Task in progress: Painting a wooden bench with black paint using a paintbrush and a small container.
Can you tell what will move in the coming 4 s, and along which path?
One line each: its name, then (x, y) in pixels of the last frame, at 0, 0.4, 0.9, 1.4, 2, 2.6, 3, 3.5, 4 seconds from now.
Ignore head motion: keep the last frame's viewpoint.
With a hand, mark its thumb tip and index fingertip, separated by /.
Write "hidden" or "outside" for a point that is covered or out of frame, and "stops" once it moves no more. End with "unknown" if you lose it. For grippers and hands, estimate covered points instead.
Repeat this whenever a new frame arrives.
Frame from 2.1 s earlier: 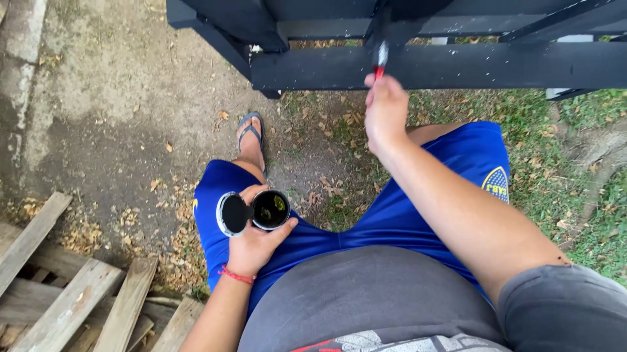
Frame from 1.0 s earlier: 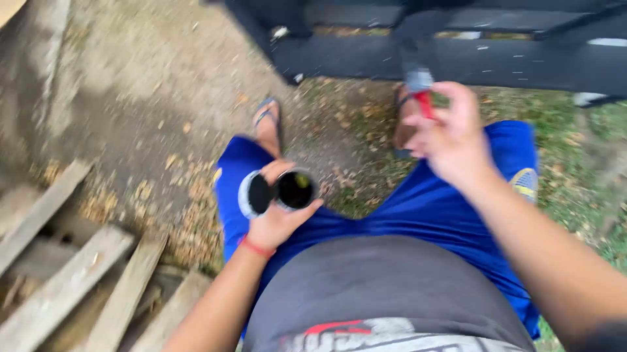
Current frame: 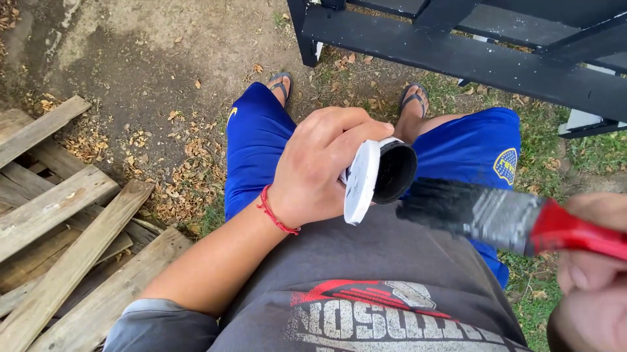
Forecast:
red and yellow paintbrush: (549, 227) (480, 209) (464, 214) (447, 209) (464, 161) (541, 108) (470, 78) (457, 49) (459, 41)
small black paint container with hinged lid: (386, 172) (392, 180) (390, 185) (392, 190) (386, 162) (337, 113) (342, 108) stops
left hand: (373, 158)/(386, 130) (388, 182)/(396, 138) (388, 174)/(395, 143) (396, 183)/(400, 151) (396, 177)/(390, 124) (357, 135)/(341, 91) (357, 127)/(344, 88) (354, 122)/(340, 86) (370, 119)/(340, 94)
right hand: (563, 245)/(582, 278) (545, 234)/(521, 190) (440, 231)/(449, 193) (417, 212)/(421, 193) (502, 141)/(481, 150) (539, 154)/(556, 135) (473, 95)/(474, 91) (461, 48)/(450, 49) (460, 46)/(450, 44)

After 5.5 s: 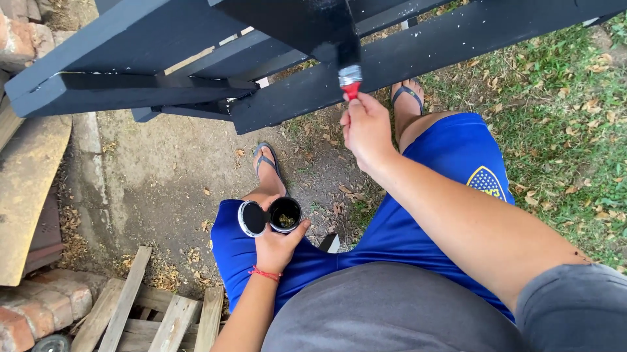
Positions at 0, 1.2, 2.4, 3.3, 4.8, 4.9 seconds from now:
red and yellow paintbrush: (352, 91) (361, 78) (343, 71) (359, 88) (331, 100) (327, 78)
left hand: (316, 218)/(278, 204) (317, 221)/(282, 219) (299, 224)/(288, 219) (301, 216)/(280, 209) (301, 221)/(271, 198) (296, 219)/(272, 199)
right hand: (354, 98)/(344, 94) (363, 83)/(353, 90) (347, 72)/(340, 91) (362, 92)/(351, 108) (332, 99)/(323, 116) (330, 84)/(325, 100)

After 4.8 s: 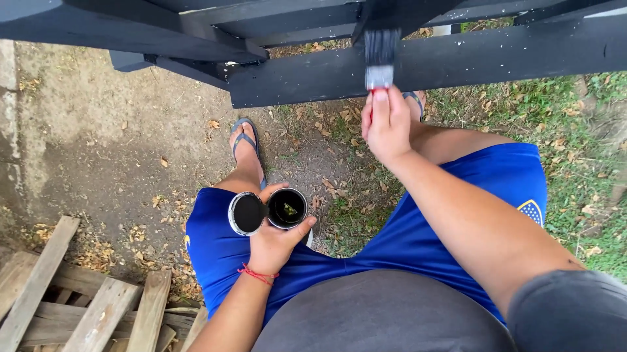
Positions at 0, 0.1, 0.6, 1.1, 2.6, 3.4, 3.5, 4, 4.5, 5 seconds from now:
red and yellow paintbrush: (379, 88) (377, 60) (369, 82) (393, 91) (377, 76) (389, 84) (376, 72) (376, 85) (359, 71) (363, 89)
small black paint container with hinged lid: (286, 208) (286, 207) (280, 206) (278, 207) stops
left hand: (317, 219)/(283, 188) (313, 216)/(285, 189) (305, 216)/(280, 191) (308, 212)/(280, 186) (300, 215)/(275, 189) (309, 216)/(276, 189) (302, 217)/(273, 190) stops
right hand: (383, 87)/(364, 104) (380, 68)/(366, 85) (370, 78)/(360, 93) (395, 93)/(375, 105) (380, 83)/(362, 87) (393, 86)/(375, 91) (382, 78)/(362, 81) (384, 85)/(366, 96) (367, 66)/(351, 79) (369, 86)/(356, 103)

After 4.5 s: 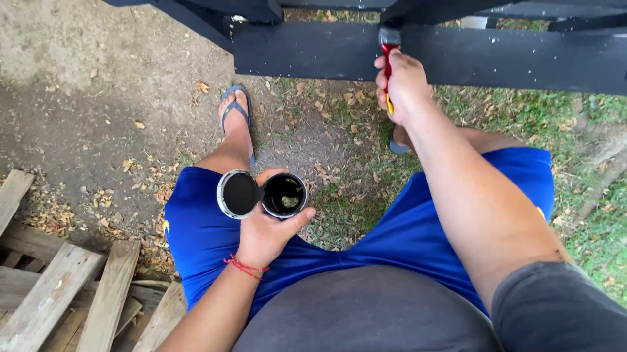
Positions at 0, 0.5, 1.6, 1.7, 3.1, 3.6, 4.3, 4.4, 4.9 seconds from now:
red and yellow paintbrush: (389, 56) (387, 77) (457, 60) (442, 62) (376, 91) (410, 71) (394, 76) (417, 70) (411, 56)
left hand: (312, 207)/(287, 178) (309, 208)/(283, 177) (314, 209)/(289, 177) (313, 208)/(288, 178) (319, 209)/(280, 199) (327, 206)/(286, 195) (326, 207)/(285, 199) (326, 206)/(285, 198) (315, 209)/(291, 196)
right hand: (398, 52)/(378, 64) (394, 75)/(377, 91) (461, 62)/(440, 63) (443, 62)/(424, 66) (382, 93)/(367, 105) (415, 75)/(393, 90) (403, 74)/(385, 85) (419, 72)/(399, 81) (411, 66)/(393, 76)

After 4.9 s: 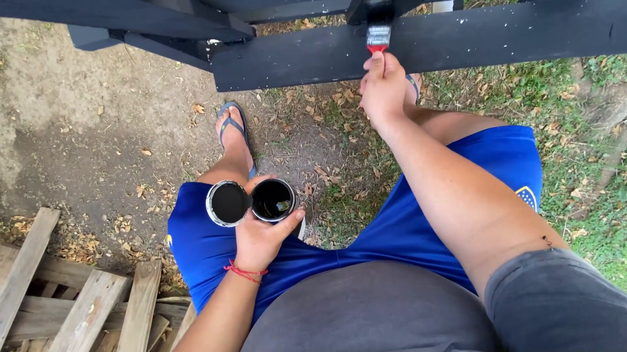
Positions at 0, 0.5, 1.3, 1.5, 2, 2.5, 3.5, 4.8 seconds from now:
red and yellow paintbrush: (377, 50) (367, 67) (376, 79) (381, 83) (410, 67) (385, 72) (373, 54) (377, 60)
small black paint container with hinged lid: (271, 200) (271, 202) (276, 199) (274, 200) (274, 194) (292, 204) (284, 204) (278, 199)
left hand: (304, 210)/(281, 201) (299, 212)/(281, 195) (318, 203)/(280, 196) (316, 205)/(280, 198) (312, 205)/(278, 196) (325, 206)/(282, 178) (323, 198)/(287, 184) (304, 210)/(280, 179)
right hand: (379, 59)/(364, 72) (374, 69)/(364, 87) (381, 75)/(365, 98) (376, 91)/(372, 104) (405, 79)/(399, 78) (383, 80)/(374, 79) (376, 57)/(363, 61) (372, 65)/(365, 61)

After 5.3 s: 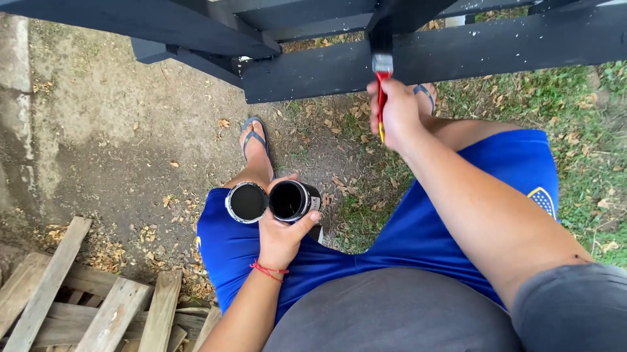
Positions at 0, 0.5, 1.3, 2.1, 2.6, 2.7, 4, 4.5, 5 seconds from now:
red and yellow paintbrush: (382, 79) (391, 74) (415, 125) outside outside outside outside outside outside
small black paint container with hinged lid: (292, 200) (291, 200) (317, 203) (455, 251) (396, 225) (394, 219) (420, 208) (428, 205) (422, 204)
left hand: (319, 208)/(296, 184) (324, 201)/(297, 182) (344, 217)/(320, 185) (488, 271)/(455, 212) (426, 242)/(388, 189) (425, 239)/(386, 186) (450, 224)/(408, 176) (459, 222)/(416, 174) (452, 222)/(409, 174)
right hand: (386, 81)/(371, 89) (391, 81)/(378, 92) (425, 142)/(421, 126) outside outside outside outside outside outside

